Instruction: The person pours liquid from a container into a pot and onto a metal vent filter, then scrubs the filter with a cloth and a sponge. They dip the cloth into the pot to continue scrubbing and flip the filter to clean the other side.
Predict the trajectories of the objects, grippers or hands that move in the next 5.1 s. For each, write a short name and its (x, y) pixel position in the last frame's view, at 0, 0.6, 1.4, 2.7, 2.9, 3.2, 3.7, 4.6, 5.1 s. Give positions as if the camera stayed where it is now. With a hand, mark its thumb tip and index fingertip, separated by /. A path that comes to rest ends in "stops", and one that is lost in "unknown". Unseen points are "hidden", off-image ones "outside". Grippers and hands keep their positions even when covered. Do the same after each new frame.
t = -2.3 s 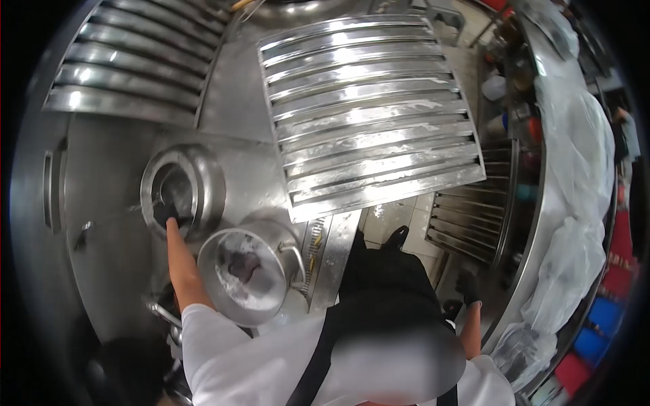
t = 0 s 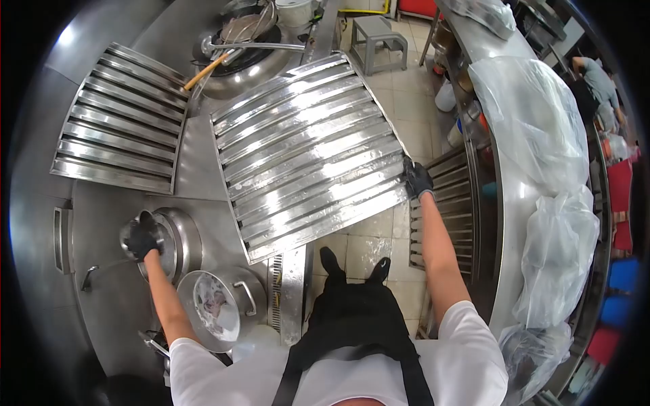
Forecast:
steel slatted vent filter: (308, 154) (332, 168) (398, 227) (428, 228) stops
small steel bowl: (138, 235) (157, 248) stops
left hand: (138, 223)/(128, 223) (246, 190)/(251, 199) (444, 173)/(448, 175) (397, 198)/(397, 194) (348, 160)/(343, 154) (328, 114)/(317, 94) (330, 72)/(305, 64) (322, 46)/(298, 41) (314, 44)/(302, 44)
right hand: (408, 164)/(411, 170) (428, 218)/(425, 226) (430, 293)/(421, 299) (457, 227)/(464, 218) (461, 234)/(463, 233) (464, 215)/(469, 219) (437, 94)/(439, 95) outside outside

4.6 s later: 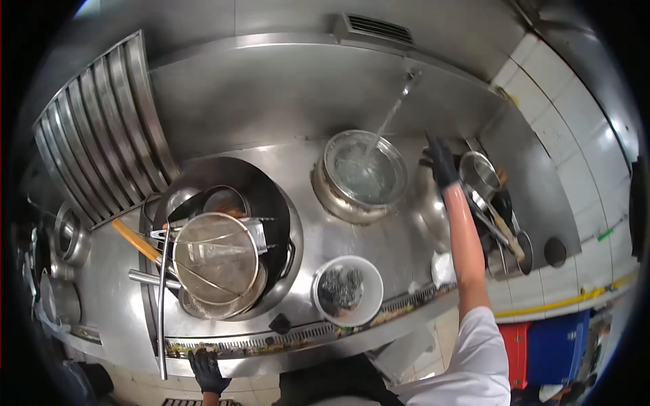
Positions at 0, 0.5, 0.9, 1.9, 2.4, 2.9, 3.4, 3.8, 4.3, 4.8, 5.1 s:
steel slatted vent filter: (102, 137) (102, 137) (102, 137) (102, 137) (102, 137) (72, 191) (53, 310) (74, 365) (102, 370) (101, 341) (80, 339)
left hand: (229, 375)/(212, 352) (232, 365)/(223, 351) (229, 372)/(217, 362) outside outside/(109, 405) (48, 260)/(49, 247) (42, 308)/(40, 297) (52, 334)/(57, 328) (60, 337)/(69, 344) unknown
right hand: (434, 135)/(429, 134) (353, 106)/(356, 83) (407, 206)/(411, 187) (86, 337)/(87, 329) (64, 213)/(71, 203) (64, 268)/(66, 265) (84, 366)/(89, 370) unknown

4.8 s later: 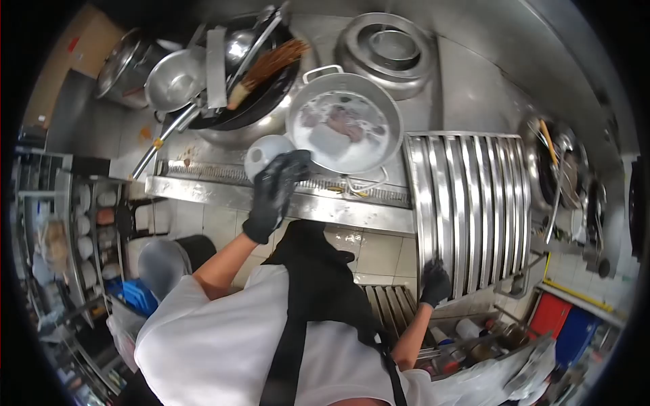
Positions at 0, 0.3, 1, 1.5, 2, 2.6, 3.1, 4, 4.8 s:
white plastic jug: (266, 157) (266, 157) (330, 106) (505, 268) (470, 257) (507, 256) (444, 197) (264, 158) (272, 162)
grey cloth and green sponge: (339, 129) (339, 129) (339, 129) (339, 129) (339, 129) (339, 129) (339, 129) (339, 129) (330, 157)
left hand: (293, 168)/(306, 158) (233, 170)/(241, 165) (253, 168)/(248, 155) (418, 238)/(430, 229) (404, 243)/(426, 228) (377, 223)/(387, 211) (306, 167)/(306, 154) (251, 174)/(243, 164) (216, 165)/(224, 157)
right hand: (439, 261)/(437, 271) (370, 193)/(367, 190) (386, 94)/(393, 70) (483, 223)/(486, 227) (446, 218)/(449, 218) (525, 219)/(524, 226) (496, 187)/(488, 179) (264, 145)/(262, 133) (334, 141)/(324, 143)

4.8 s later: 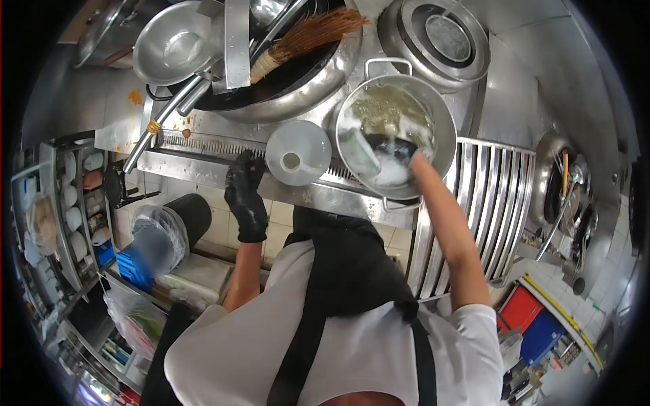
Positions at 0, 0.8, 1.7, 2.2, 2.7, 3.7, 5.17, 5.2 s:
steel slatted vent filter: (477, 215) (477, 215) (477, 215) (477, 215) (485, 223) (478, 239) (481, 223) (480, 225)
grey cloth and green sponge: (366, 152) (419, 114) (571, 264) (448, 212) (454, 201) (463, 251) (451, 226) (452, 220)
left hand: (239, 169)/(248, 156) (296, 199)/(305, 197) (458, 222)/(459, 213) (442, 172)/(443, 164) (463, 150)/(460, 137) (470, 183)/(462, 179) (467, 163)/(451, 154) (467, 163)/(450, 154)
right hand: (376, 140)/(362, 137) (411, 125)/(421, 106) (581, 289)/(586, 278) (447, 246)/(453, 241) (426, 198)/(462, 198) (460, 254)/(470, 256) (441, 225)/(455, 217) (442, 218)/(455, 209)

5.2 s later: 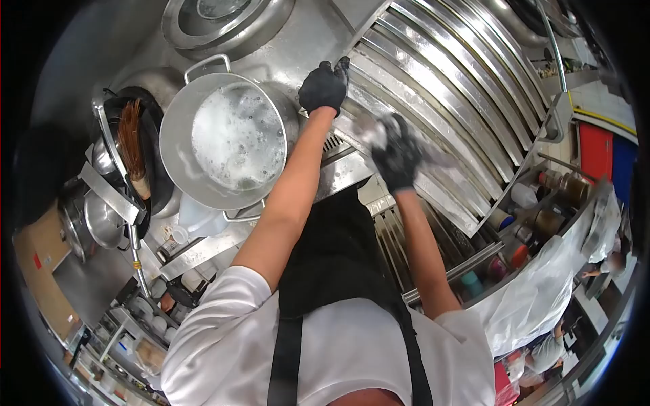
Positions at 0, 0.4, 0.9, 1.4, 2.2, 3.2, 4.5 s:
steel slatted vent filter: (442, 107) (442, 118) (459, 113) (455, 104) (447, 95) (441, 78) (462, 100)
grey cloth and green sponge: (384, 137) (431, 169) (495, 221) (494, 163) (462, 120) (372, 47) (430, 102)
left hand: (344, 63)/(327, 71) (342, 63)/(327, 71) (349, 62)/(331, 63) (352, 53)/(333, 64) (338, 46)/(331, 64) (335, 44)/(330, 63) (340, 46)/(329, 56)
right hand: (374, 144)/(382, 121) (420, 172)/(438, 164) (511, 227)/(514, 217) (500, 166)/(512, 156) (466, 131)/(477, 116) (360, 65)/(367, 42) (419, 118)/(421, 98)

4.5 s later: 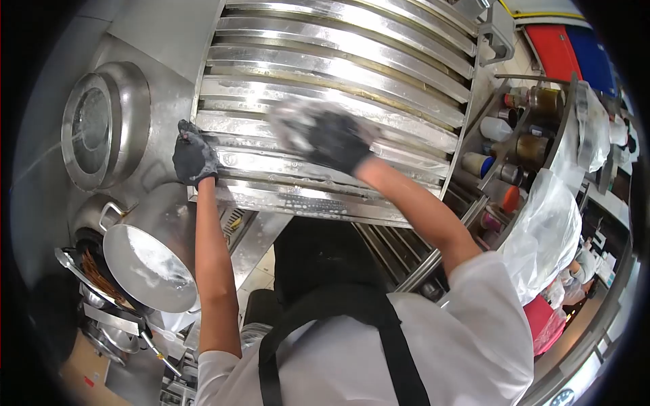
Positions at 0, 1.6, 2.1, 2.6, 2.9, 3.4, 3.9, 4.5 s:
steel slatted vent filter: (330, 107) (326, 99) (305, 91) (312, 89) (308, 97) (303, 98) (289, 92) (305, 86)
grey cloth and green sponge: (303, 124) (420, 89) (384, 80) (239, 53) (439, 104) (220, 42) (383, 69) (384, 78)
right hand: (298, 150)/(290, 126) (450, 66)/(438, 46) (375, 92)/(384, 66) (248, 60)/(258, 36) (439, 92)/(443, 75) (217, 43)/(214, 29) (405, 56)/(404, 42) (409, 94)/(409, 72)

